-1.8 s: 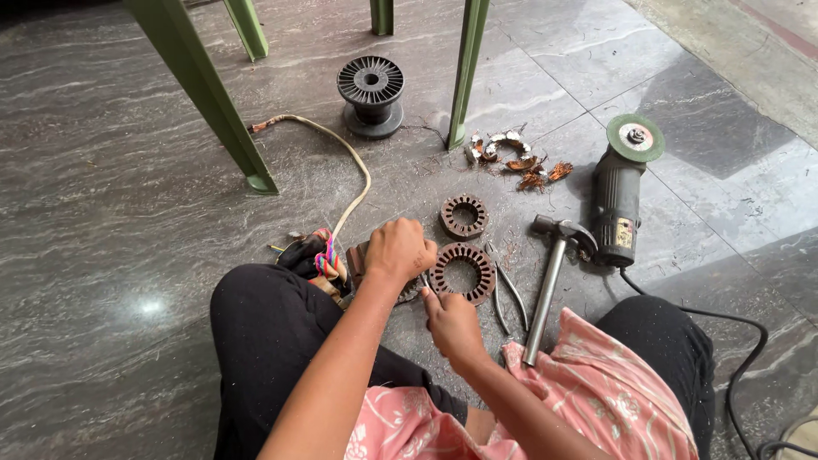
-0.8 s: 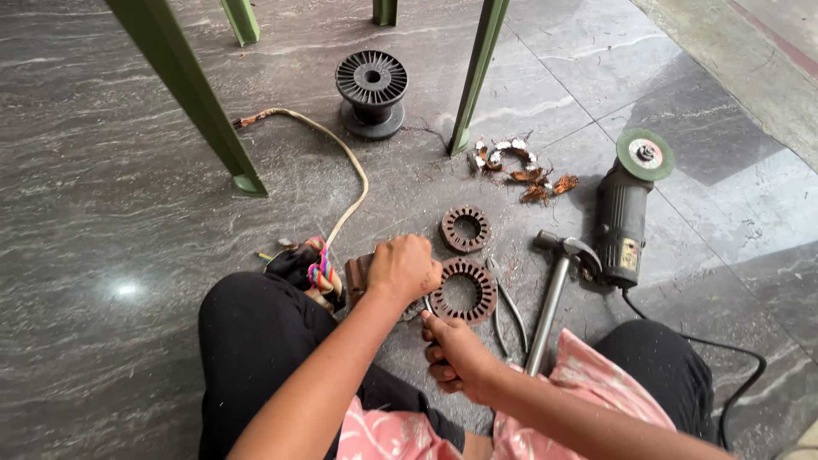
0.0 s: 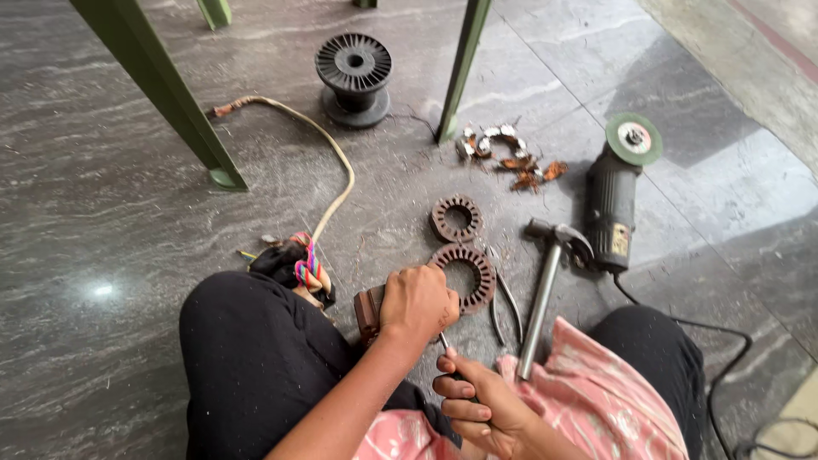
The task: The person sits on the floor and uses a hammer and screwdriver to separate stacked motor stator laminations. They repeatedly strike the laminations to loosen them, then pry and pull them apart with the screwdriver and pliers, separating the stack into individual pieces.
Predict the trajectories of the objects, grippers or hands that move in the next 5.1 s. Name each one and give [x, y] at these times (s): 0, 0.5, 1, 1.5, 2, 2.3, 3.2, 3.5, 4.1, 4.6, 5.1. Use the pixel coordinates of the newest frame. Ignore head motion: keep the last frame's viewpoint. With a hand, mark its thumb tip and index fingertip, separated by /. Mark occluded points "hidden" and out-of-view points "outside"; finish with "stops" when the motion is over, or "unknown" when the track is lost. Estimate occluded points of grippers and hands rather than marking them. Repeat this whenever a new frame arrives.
square motor stator stack: [387, 313] [376, 258] [379, 256] [371, 252] [372, 250] [373, 248] [376, 250] stops
green-handled screwdriver: [458, 368] [455, 281] [441, 288] [441, 288] [441, 288] [441, 288] [441, 288] [441, 288] [441, 288] [441, 288] [414, 332]
metal pliers: [501, 294] [501, 294] [501, 294] [496, 278] [505, 292] [499, 293] [462, 312] [453, 312] [452, 305] [448, 313] [438, 315]
left hand: [443, 286]/[428, 289] [406, 209]/[392, 215] [426, 224]/[411, 224] [410, 218]/[394, 220] [410, 210]/[395, 213] [412, 210]/[397, 214] [416, 217]/[403, 224] [416, 221]/[403, 230] [421, 224]/[409, 224] [427, 242]/[413, 238] [425, 248]/[413, 241]
right hand: [454, 345]/[450, 365] [439, 269]/[455, 273] [486, 298]/[478, 307] [477, 307]/[502, 289] [500, 311]/[493, 292] [490, 318]/[486, 302] [463, 321]/[433, 297] [456, 325]/[429, 309] [456, 309]/[432, 306] [450, 338]/[447, 328] [439, 334]/[439, 314]

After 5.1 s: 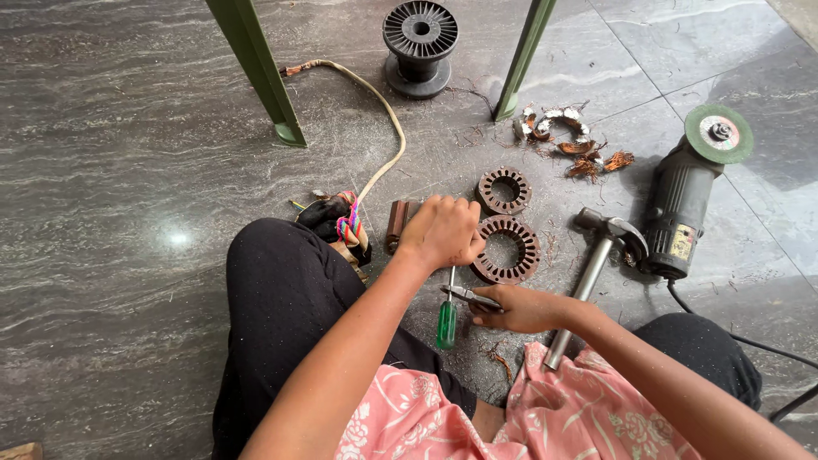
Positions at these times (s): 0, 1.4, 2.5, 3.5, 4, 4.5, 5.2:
square motor stator stack: [422, 233] [435, 220] [432, 217] [414, 215] [422, 202] [427, 219] [424, 207]
green-handled screwdriver: [449, 309] [458, 277] [477, 261] [452, 272] [476, 206] [469, 261] [476, 235]
metal pliers: [476, 299] [484, 284] [539, 288] [560, 302] stops
left hand: [472, 232]/[461, 223] [472, 214]/[461, 215] [482, 198]/[460, 186] [457, 189]/[445, 186] [452, 153]/[435, 160] [472, 189]/[455, 185] [450, 163]/[441, 164]
right hand: [474, 320]/[477, 301] [500, 331]/[493, 315] [522, 305]/[538, 282] [440, 235]/[443, 259] [478, 218]/[482, 218] [485, 231]/[471, 235] [467, 242]/[476, 232]

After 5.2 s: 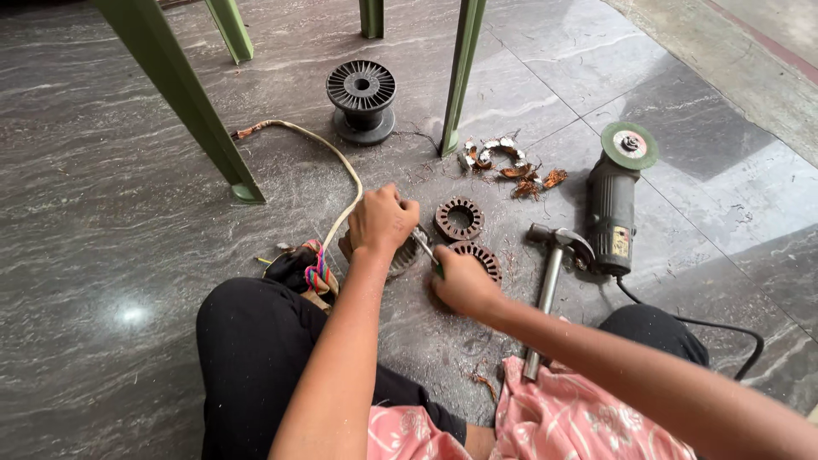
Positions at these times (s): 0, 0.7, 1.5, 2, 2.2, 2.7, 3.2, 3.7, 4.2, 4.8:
square motor stator stack: [385, 245] [397, 249] [411, 255] [410, 239] stops
green-handled screwdriver: [438, 264] [437, 287] [473, 287] [468, 276] [464, 274] [465, 265] [469, 279] [465, 285] [467, 288] [453, 288]
left hand: [403, 201]/[394, 203] [422, 215]/[415, 211] [451, 220]/[444, 219] [446, 211]/[434, 209] [441, 212]/[428, 214] [439, 204]/[427, 207] [445, 210]/[432, 210] [445, 214]/[432, 213] [448, 218]/[433, 214] [443, 223]/[433, 221]
right hand: [431, 273]/[437, 262] [452, 270]/[432, 283] [457, 279]/[470, 304] [465, 250]/[450, 265] [462, 247]/[435, 249] [463, 252]/[443, 249] [461, 273]/[446, 264] [456, 278]/[445, 269] [467, 266]/[447, 265] [448, 275]/[452, 284]

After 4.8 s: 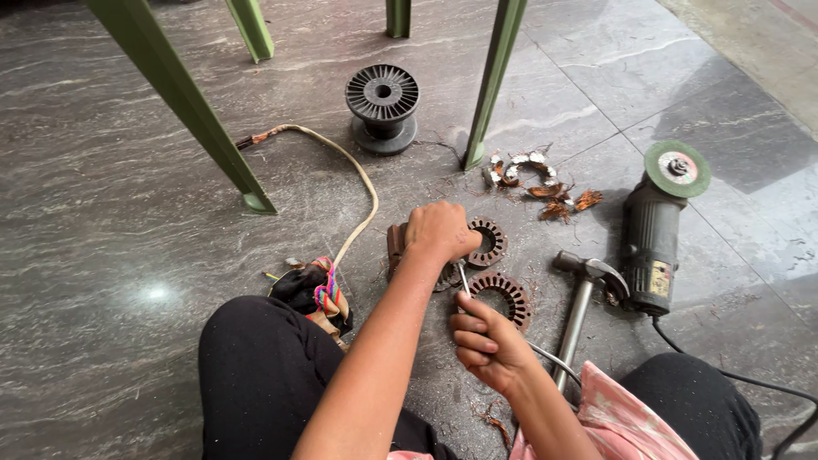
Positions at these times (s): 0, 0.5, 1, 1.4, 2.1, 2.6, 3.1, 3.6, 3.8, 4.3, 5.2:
square motor stator stack: [424, 256] [425, 247] [429, 253] [423, 257] [422, 264] [432, 273] [452, 273] [444, 293] [453, 302] [460, 302] [470, 332]
green-handled screwdriver: [470, 305] [480, 287] [484, 305] [473, 296] [451, 326] [504, 291] [479, 327] [454, 353] [461, 356] hidden hidden
left hand: [463, 236]/[453, 232] [463, 219]/[449, 224] [467, 224]/[455, 222] [466, 222]/[448, 223] [403, 235]/[417, 230] [465, 222]/[460, 231] [439, 253]/[442, 238] [417, 266]/[418, 296] [433, 290]/[443, 305] [473, 352]/[467, 333] [478, 384]/[473, 369]
right hand: [466, 293]/[469, 303] [479, 299]/[488, 287] [485, 278]/[474, 297] [458, 295]/[462, 301] [456, 282]/[437, 288] [492, 295]/[484, 272] [457, 325]/[458, 327] [433, 348]/[456, 361] [448, 348]/[460, 358] [459, 366]/[465, 371] [437, 369]/[448, 360]

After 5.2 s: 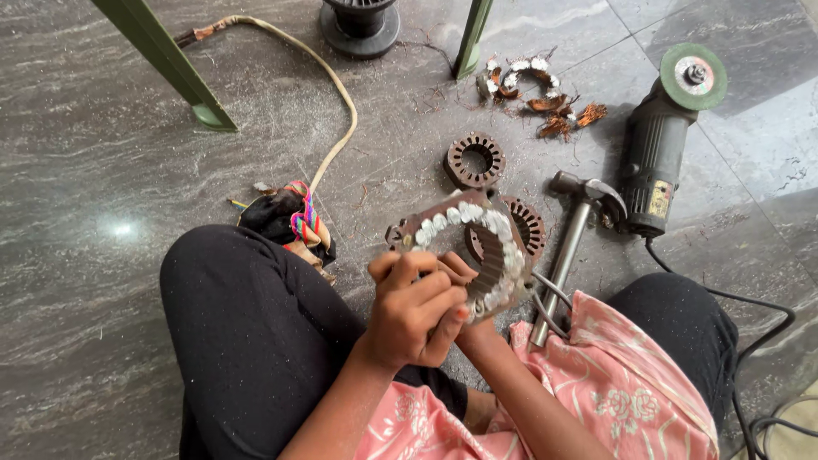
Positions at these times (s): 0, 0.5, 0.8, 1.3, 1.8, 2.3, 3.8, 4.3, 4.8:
square motor stator stack: [461, 257] [459, 256] [465, 257] [463, 270] [449, 275] [469, 264] [486, 216] [534, 178] [513, 195]
left hand: [470, 309]/[463, 294] [460, 303]/[450, 297] [464, 319]/[472, 283] [425, 240]/[415, 202] [410, 241]/[414, 221] [422, 218]/[434, 212] [443, 162]/[449, 165] [485, 110]/[492, 119] [479, 131]/[484, 145]
right hand: [422, 294]/[432, 285] [499, 221]/[475, 217] [480, 229]/[484, 206] [479, 243]/[491, 215] [475, 247]/[496, 220] [520, 227]/[497, 240] [535, 190]/[514, 198] [598, 143]/[553, 158] [568, 161]/[549, 187]

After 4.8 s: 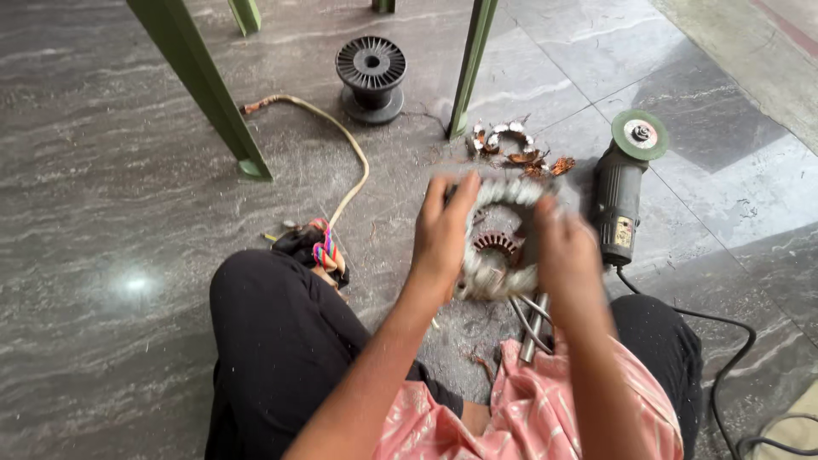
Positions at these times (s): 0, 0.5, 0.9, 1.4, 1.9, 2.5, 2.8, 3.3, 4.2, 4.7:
square motor stator stack: [498, 236] [493, 246] [465, 252] [467, 249] [437, 264] [409, 264] [442, 246] [422, 243] [428, 240] [430, 237]
green-handled screwdriver: [422, 312] [422, 312] [422, 312] [422, 312] [422, 312] [432, 303] [461, 265] [412, 270] [416, 282] [418, 278]
left hand: [467, 184]/[472, 195] [464, 195]/[467, 206] [441, 205]/[445, 215] [438, 200]/[446, 207] [413, 216]/[407, 220] [373, 254]/[401, 253] [384, 239]/[398, 253] [391, 215]/[400, 216] [402, 208]/[411, 210] [404, 203]/[414, 203]
right hand: [542, 207]/[531, 230] [530, 216]/[512, 234] [493, 225]/[484, 242] [492, 224]/[489, 241] [460, 239]/[454, 250] [423, 319]/[453, 316] [455, 263]/[456, 283] [407, 270]/[406, 287] [425, 284]/[408, 287] [435, 253]/[419, 269]

